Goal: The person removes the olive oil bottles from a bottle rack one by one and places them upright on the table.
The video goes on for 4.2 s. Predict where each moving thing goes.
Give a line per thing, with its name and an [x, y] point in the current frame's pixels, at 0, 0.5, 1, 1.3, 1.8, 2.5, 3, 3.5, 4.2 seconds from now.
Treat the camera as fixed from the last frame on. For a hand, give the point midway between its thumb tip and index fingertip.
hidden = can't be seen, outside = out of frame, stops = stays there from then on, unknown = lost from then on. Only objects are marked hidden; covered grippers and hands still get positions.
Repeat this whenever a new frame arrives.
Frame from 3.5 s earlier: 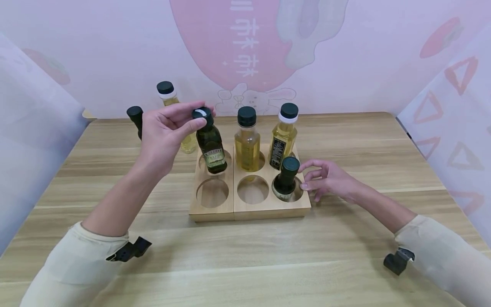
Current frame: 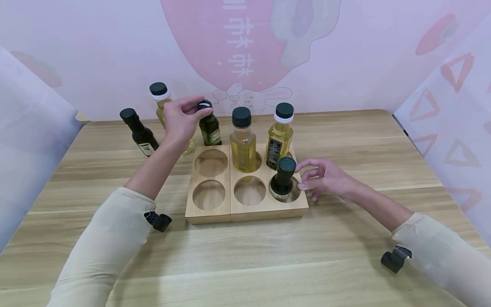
left hand: [200, 103] [201, 104] [201, 105] [201, 105] [199, 102] [207, 105] [225, 118] [235, 122] [238, 124]

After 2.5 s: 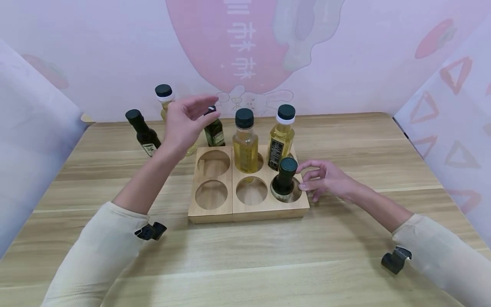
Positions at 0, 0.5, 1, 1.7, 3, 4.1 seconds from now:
left hand: [210, 106] [228, 120] [238, 124] [241, 125] [239, 122] [237, 113]

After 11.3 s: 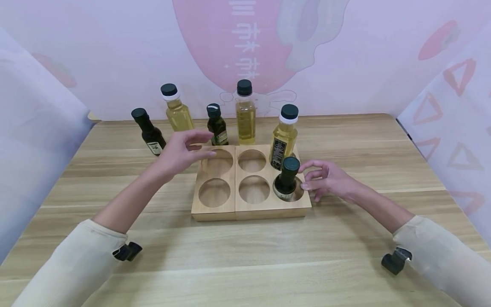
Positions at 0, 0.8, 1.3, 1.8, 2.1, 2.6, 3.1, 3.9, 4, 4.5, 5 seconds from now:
left hand: [205, 144] [204, 158] [206, 160] stops
right hand: [291, 180] [290, 180] [291, 180] [290, 180] [291, 180] [294, 177] [297, 166] [279, 169] stops

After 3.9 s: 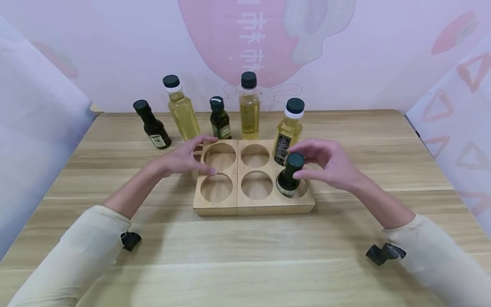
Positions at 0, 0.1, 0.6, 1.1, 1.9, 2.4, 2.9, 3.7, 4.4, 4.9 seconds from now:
small dark round bottle with pale label: [291, 175] [291, 175] [291, 175] [291, 174] [291, 174] [293, 172] [296, 168] [310, 157] [321, 146] [327, 138]
right hand: [283, 165] [280, 166] [279, 165] [279, 166] [279, 165] [283, 158] [288, 154] [305, 137] [320, 124] [324, 116]

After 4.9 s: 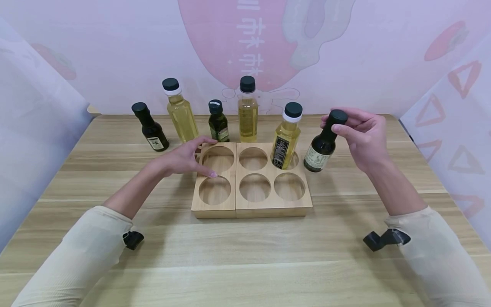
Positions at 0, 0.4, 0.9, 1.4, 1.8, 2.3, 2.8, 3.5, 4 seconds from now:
small dark round bottle with pale label: [324, 142] [321, 138] [320, 134] [317, 132] [316, 130] [314, 124] [311, 118] [302, 112] hidden
right hand: [321, 120] [319, 117] [316, 113] [313, 111] [312, 107] [309, 101] [305, 96] [294, 93] unknown

